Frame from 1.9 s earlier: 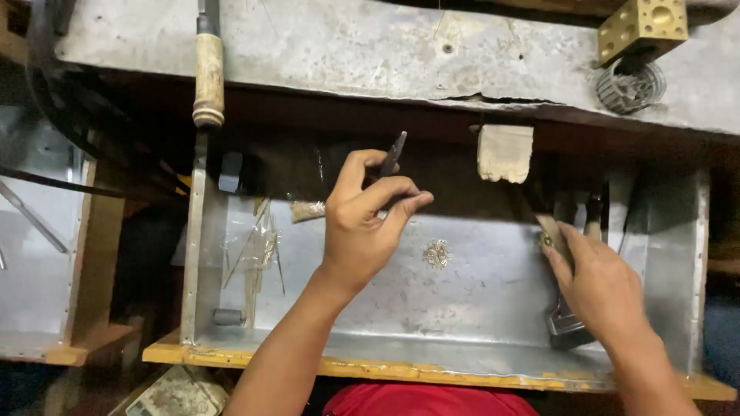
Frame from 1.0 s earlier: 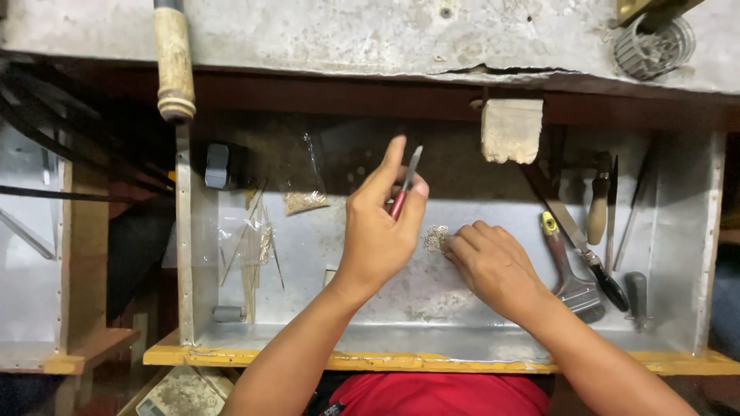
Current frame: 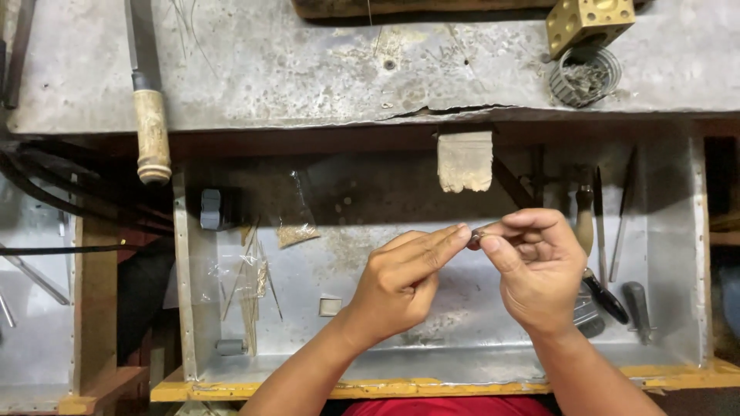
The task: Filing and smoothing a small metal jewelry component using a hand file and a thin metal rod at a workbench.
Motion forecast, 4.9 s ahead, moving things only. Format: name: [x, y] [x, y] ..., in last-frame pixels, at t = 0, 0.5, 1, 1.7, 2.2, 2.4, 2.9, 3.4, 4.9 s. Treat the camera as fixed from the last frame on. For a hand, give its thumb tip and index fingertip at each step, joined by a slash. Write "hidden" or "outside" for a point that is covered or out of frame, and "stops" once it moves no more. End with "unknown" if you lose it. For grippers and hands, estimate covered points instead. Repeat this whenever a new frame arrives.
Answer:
red-handled pliers: [471, 243] [436, 270] [466, 244] [439, 266] [461, 228] [422, 237] [435, 208] [426, 206] [429, 204]
large flat file with black handle: [534, 208] [534, 208] [534, 208] [534, 208] [534, 208] [549, 231] [587, 248] [552, 244] [517, 233]
small metal jewelry piece: [478, 235] [481, 242] [475, 235] [476, 238] [466, 225] [467, 215] [474, 193] [469, 192] hidden
left hand: [433, 255]/[475, 231] [443, 277]/[470, 239] [426, 256]/[465, 234] [431, 268]/[465, 234] [433, 248]/[451, 227] [426, 235]/[452, 219] [439, 200]/[467, 193] stops
right hand: [488, 239]/[510, 220] [477, 243]/[474, 231] [479, 239]/[476, 234] [474, 243]/[474, 233] [525, 240]/[534, 205] [566, 261]/[572, 237] [601, 298]/[605, 277] [537, 315]/[551, 270] [545, 306]/[544, 272]

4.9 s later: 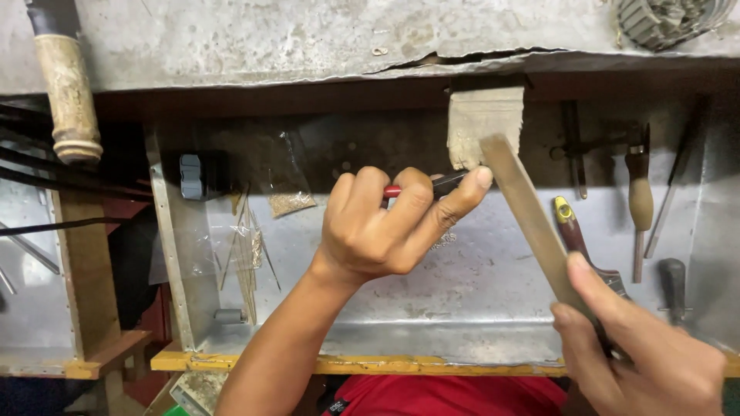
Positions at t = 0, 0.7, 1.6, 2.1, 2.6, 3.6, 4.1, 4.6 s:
red-handled pliers: [435, 185] [491, 252] [436, 206] [438, 181] [438, 178] [436, 181] [435, 178] [440, 176]
large flat file with black handle: [553, 257] [691, 206] [641, 233] [550, 264] [514, 183] [547, 245] [501, 177] [531, 209]
small metal jewelry piece: hidden [518, 237] [494, 184] [490, 171] hidden hidden hidden hidden
left hand: [445, 174]/[483, 177] [482, 265]/[506, 235] [441, 200]/[479, 187] [441, 176]/[484, 174] [446, 169]/[485, 176] [476, 180]/[486, 180] [469, 167]/[483, 172] [473, 169]/[498, 170]
right hand: [569, 305]/[572, 266] [525, 239]/[517, 226] [545, 277]/[636, 199] [560, 314]/[546, 268] [533, 239]/[530, 200] [591, 299]/[571, 254] [547, 215]/[540, 173] [566, 251]/[563, 212]

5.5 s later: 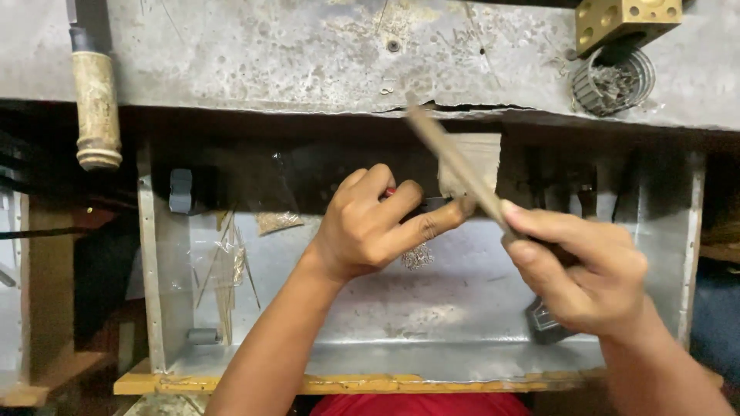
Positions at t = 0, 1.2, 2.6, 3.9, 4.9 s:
red-handled pliers: [423, 203] [422, 202] [416, 202] [456, 265] [427, 209]
large flat file with black handle: [494, 210] [483, 220] [472, 215] [580, 216] [502, 274]
left hand: [440, 194]/[476, 197] [445, 198]/[464, 208] [447, 200]/[453, 210] [484, 270]/[505, 247] [428, 209]/[471, 203]
right hand: [518, 246]/[518, 210] [503, 256]/[499, 220] [492, 256]/[486, 217] [510, 248]/[505, 238] [516, 308]/[507, 271]

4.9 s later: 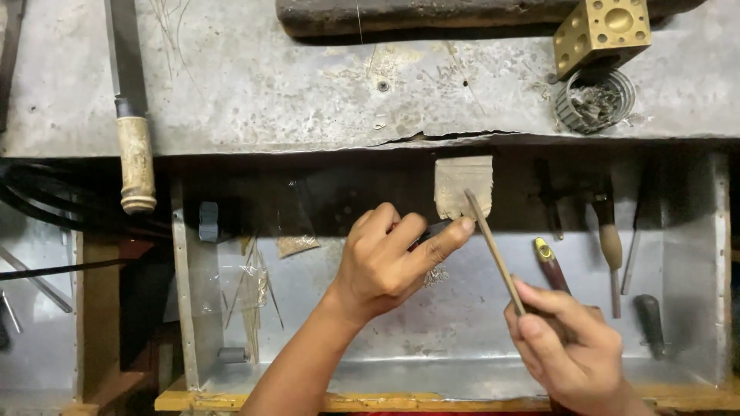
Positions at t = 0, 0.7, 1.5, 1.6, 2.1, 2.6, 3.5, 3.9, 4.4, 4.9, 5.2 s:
red-handled pliers: [428, 230] [429, 232] [427, 235] [423, 235] [445, 278] [427, 245] [427, 230] [427, 230] [426, 229] [445, 251] [444, 283]
large flat file with black handle: [511, 289] [518, 290] [493, 231] [509, 224] [580, 222] [539, 252] [546, 259] [504, 257] [512, 314] [602, 208] [573, 223]
small metal jewelry piece: hidden hidden hidden [473, 218] [501, 256] [483, 225] [474, 218] [474, 219] [475, 219] [482, 225] [504, 253]
left hand: [429, 230]/[469, 222] [440, 224]/[472, 219] [436, 227]/[470, 222] [431, 227]/[470, 217] [471, 283]/[491, 254] [434, 241]/[471, 230] [451, 223]/[473, 219] [430, 221]/[473, 219] [454, 220]/[474, 220] [434, 244]/[469, 230] [473, 280]/[490, 250]
right hand: [526, 323]/[515, 286] [523, 317]/[524, 278] [516, 276]/[504, 236] [511, 268]/[530, 206] [510, 259]/[511, 251] [509, 293]/[557, 204] [563, 293]/[554, 250] [513, 288]/[518, 253] [523, 342]/[518, 304] [521, 244]/[528, 219] [513, 253]/[512, 246]

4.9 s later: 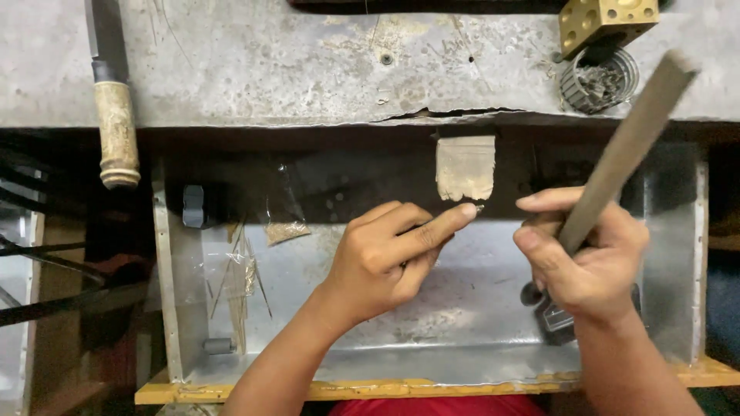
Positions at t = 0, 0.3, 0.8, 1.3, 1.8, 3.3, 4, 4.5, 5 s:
red-handled pliers: [442, 235] [441, 267] [439, 272] [449, 270] [449, 271] [426, 217] [428, 215] [461, 266] [459, 274]
large flat file with black handle: [599, 191] [568, 207] [588, 212] [563, 215] [561, 212] [514, 297] [523, 286] [625, 263] [601, 223]
small metal jewelry piece: [480, 208] [501, 236] [501, 236] [509, 252] [507, 251] [474, 206] [474, 204] [503, 240] [514, 251]
left hand: [430, 228]/[468, 212] [470, 264]/[488, 233] [468, 264]/[490, 233] [466, 273]/[487, 247] [464, 270]/[490, 247] [428, 215]/[465, 209] [428, 212]/[467, 207] [472, 261]/[493, 240] [480, 276]/[503, 246]
right hand: [518, 228]/[525, 203] [509, 237]/[508, 230] [510, 241]/[516, 235] [518, 256]/[502, 245] [512, 253]/[504, 243] [529, 335]/[523, 290] [536, 323]/[534, 279] [545, 280]/[541, 260] [523, 254]/[520, 244]

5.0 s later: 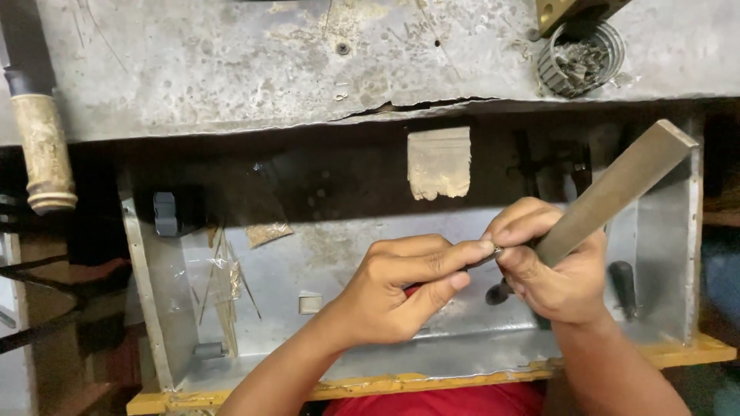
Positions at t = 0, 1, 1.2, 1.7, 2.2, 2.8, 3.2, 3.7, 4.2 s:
red-handled pliers: [439, 277] [413, 209] [412, 209] [413, 209] [413, 207] [412, 207] [408, 210] [401, 214] [405, 209]
large flat file with black handle: [587, 216] [512, 280] [491, 298] [506, 234] [470, 225] [469, 217] [504, 285] [512, 258] [459, 210]
small metal jewelry piece: [497, 250] [454, 200] [451, 201] [450, 199] [450, 199] [451, 198] [451, 198] [448, 196] hidden
left hand: [462, 278]/[484, 246] [425, 216]/[445, 202] [412, 218]/[443, 206] [425, 211]/[443, 203] [419, 217]/[442, 203] [412, 215]/[446, 198] [404, 215]/[443, 201] [409, 210]/[441, 199] [415, 207]/[440, 197]
right hand: [506, 252]/[504, 241] [525, 317]/[517, 261] [512, 329]/[492, 282] [524, 268]/[517, 217] [479, 251]/[475, 207] [484, 253]/[476, 211] [519, 323]/[512, 273] [520, 293]/[514, 241] [479, 253]/[462, 206]

